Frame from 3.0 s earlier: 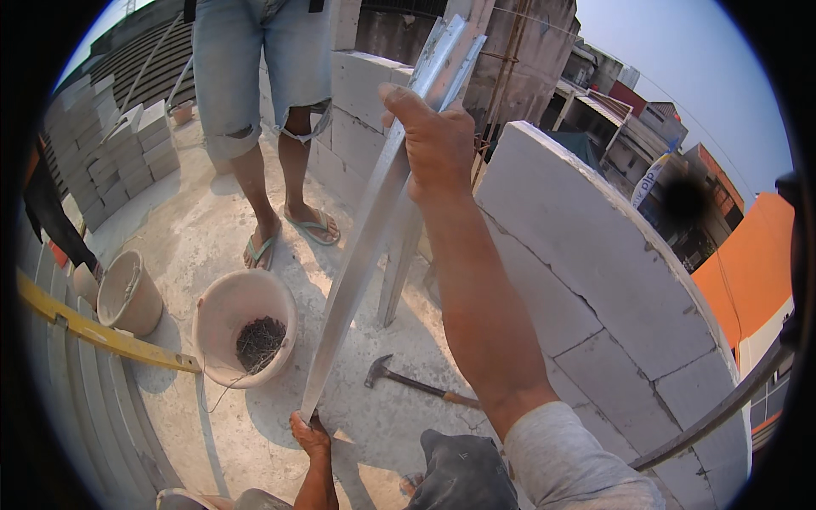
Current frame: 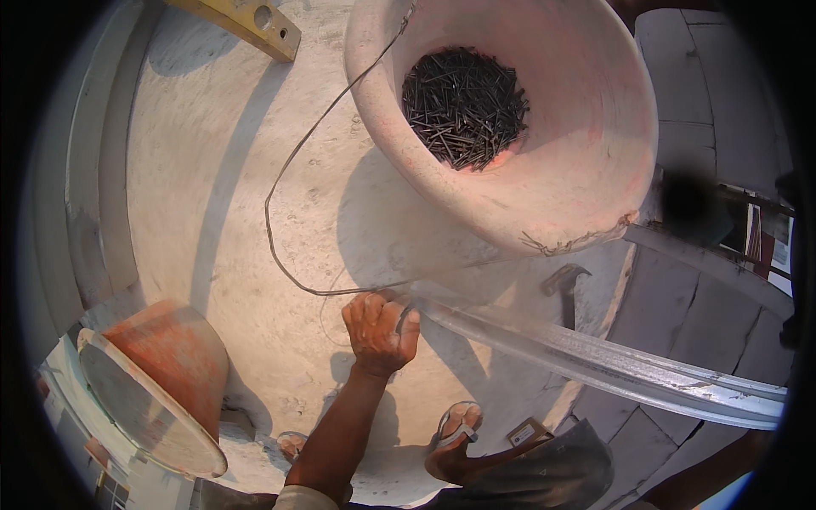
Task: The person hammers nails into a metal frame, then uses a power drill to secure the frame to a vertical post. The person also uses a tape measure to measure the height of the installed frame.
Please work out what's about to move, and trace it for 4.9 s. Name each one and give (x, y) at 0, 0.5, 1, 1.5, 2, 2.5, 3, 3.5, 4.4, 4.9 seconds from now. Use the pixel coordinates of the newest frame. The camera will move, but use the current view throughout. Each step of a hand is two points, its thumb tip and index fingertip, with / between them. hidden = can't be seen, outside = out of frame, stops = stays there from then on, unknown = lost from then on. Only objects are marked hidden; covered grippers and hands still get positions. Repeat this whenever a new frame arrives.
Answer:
silver metal channel: (599, 363) (602, 369) (624, 353) (756, 378) (759, 366) (710, 335) (654, 325) (593, 331) (669, 392) (669, 392)
small nail: hidden hidden hidden hidden hidden hidden hidden hidden (489, 326) (375, 292)
left hand: (415, 314)/(402, 305) (416, 317)/(407, 294) (413, 313)/(409, 284) (395, 285)/(382, 263) (395, 282)/(383, 263) (409, 293)/(396, 274) (416, 298)/(402, 285) (424, 308)/(416, 288) (399, 320)/(382, 286) (385, 299)/(381, 285)

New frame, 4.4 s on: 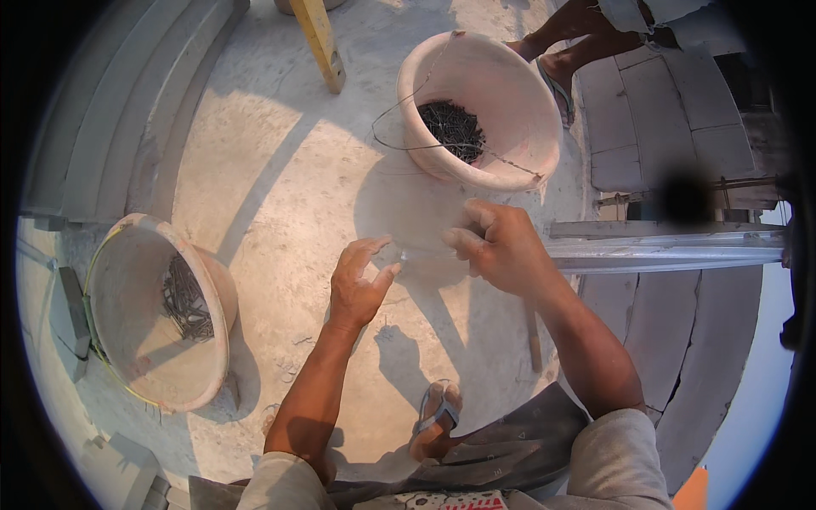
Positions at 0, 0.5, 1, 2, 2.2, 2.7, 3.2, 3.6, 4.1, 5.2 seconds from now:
claw hammer: (532, 331) (532, 331) (525, 303) (478, 305) (460, 296) (444, 290) (457, 283) (454, 280) (445, 283) (443, 255)
small nail: (462, 229) (379, 246) (391, 255) (392, 260) (391, 261) (394, 259) (393, 260) (396, 260) (401, 260) hidden
left hand: (395, 269)/(386, 240) (388, 250)/(384, 244) (401, 255)/(396, 253) (397, 262)/(396, 257) (398, 260)/(397, 256) (395, 263)/(399, 252) (400, 260)/(395, 257) (401, 260)/(399, 254) (406, 274)/(388, 259) (404, 270)/(387, 266)
right hand: (451, 236)/(463, 238) (446, 301)/(456, 293) (510, 338)/(520, 323) (491, 348)/(504, 339) (464, 330)/(477, 325) (459, 318)/(469, 318) (471, 316)/(478, 314) (463, 304)/(474, 307) (457, 304)/(470, 305) (463, 309)/(478, 302)

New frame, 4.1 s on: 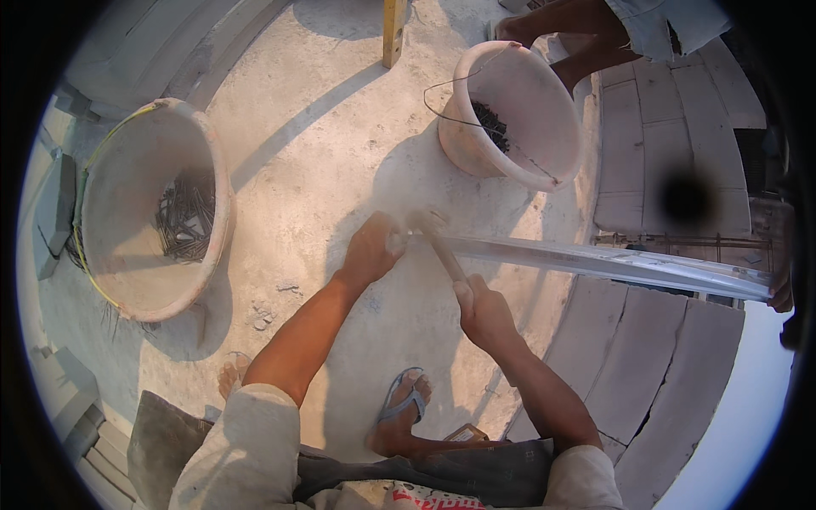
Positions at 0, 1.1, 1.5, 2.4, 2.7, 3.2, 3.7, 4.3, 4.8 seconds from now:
claw hammer: (449, 260) (466, 220) (445, 233) (436, 253) (444, 259) (447, 247) (444, 306) (414, 313) (428, 325)
left hand: (406, 252)/(394, 231) (406, 247)/(390, 238) (407, 249)/(393, 235) (406, 247)/(393, 236) (407, 247)/(395, 231) (408, 249)/(396, 234) (371, 307)/(350, 294) (384, 146)/(380, 156) (416, 303)/(396, 294)
right hand: (456, 285)/(466, 291) (468, 279)/(480, 280) (453, 268)/(471, 275) (442, 280)/(461, 285) (450, 275)/(465, 277) (455, 273)/(470, 280) (439, 316)/(453, 336) (467, 334)/(463, 343) (422, 441)/(415, 443)

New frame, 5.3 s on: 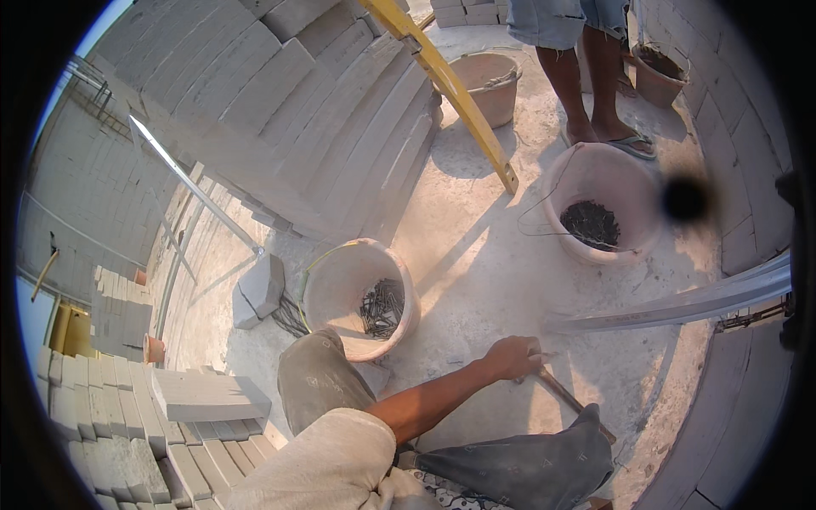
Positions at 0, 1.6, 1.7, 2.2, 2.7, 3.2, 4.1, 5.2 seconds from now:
teal cordless drill: hidden hidden hidden hidden hidden outside (183, 15) hidden
left hand: (545, 362)/(531, 358) (592, 401)/(585, 392) (582, 401)/(576, 390) (585, 389)/(578, 380) (605, 393)/(593, 392) (664, 393)/(643, 398) (226, 358)/(234, 364) unknown
right hand: outside outside outside outside (631, 488)/(642, 486) (662, 419)/(687, 366) (196, 4)/(188, 5) unknown

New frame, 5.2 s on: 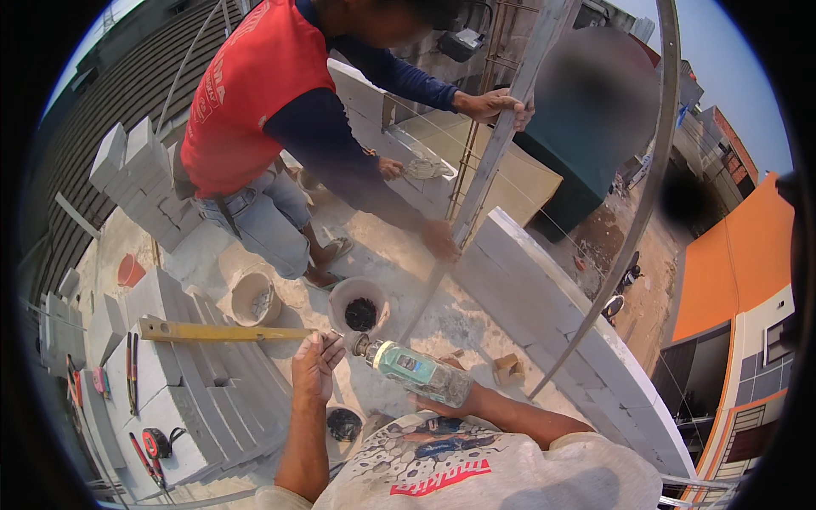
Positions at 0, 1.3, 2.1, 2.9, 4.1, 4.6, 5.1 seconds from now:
silver metal channel: (430, 287) (430, 287) (430, 287) (459, 276) (451, 277) (444, 272) (442, 272)
teal cordless drill: (418, 372) (502, 328) (522, 306) (509, 275) (505, 264) stops
small screw: (339, 337) (441, 276) (472, 260) (474, 226) (464, 217) stops
left hand: (316, 336)/(326, 338) (434, 265)/(441, 270) (468, 256)/(474, 259) (462, 223)/(452, 199) (465, 224)/(453, 205) (460, 214)/(453, 201) (462, 218)/(457, 203)
right hand: (412, 399)/(402, 372) (481, 345)/(480, 331) (511, 317)/(505, 298) (498, 284)/(498, 265) (492, 271)/(492, 254) stops

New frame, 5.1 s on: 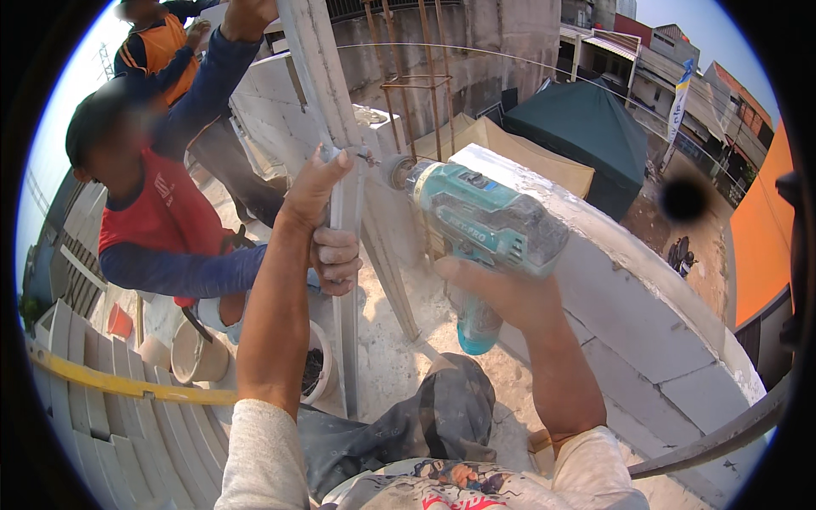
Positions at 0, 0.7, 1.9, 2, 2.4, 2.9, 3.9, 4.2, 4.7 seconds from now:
silver metal channel: (345, 296) (344, 298) (342, 302) (343, 302) (342, 307) (381, 412) stops
teal cordless drill: (487, 223) (487, 221) (467, 223) (463, 221) (458, 266) (519, 451) outside stops
right hand: (446, 265)/(452, 222) (453, 271)/(451, 220) (447, 263)/(445, 228) (441, 261)/(440, 226) (441, 298)/(446, 251) (504, 456)/(510, 446) outside outside outside

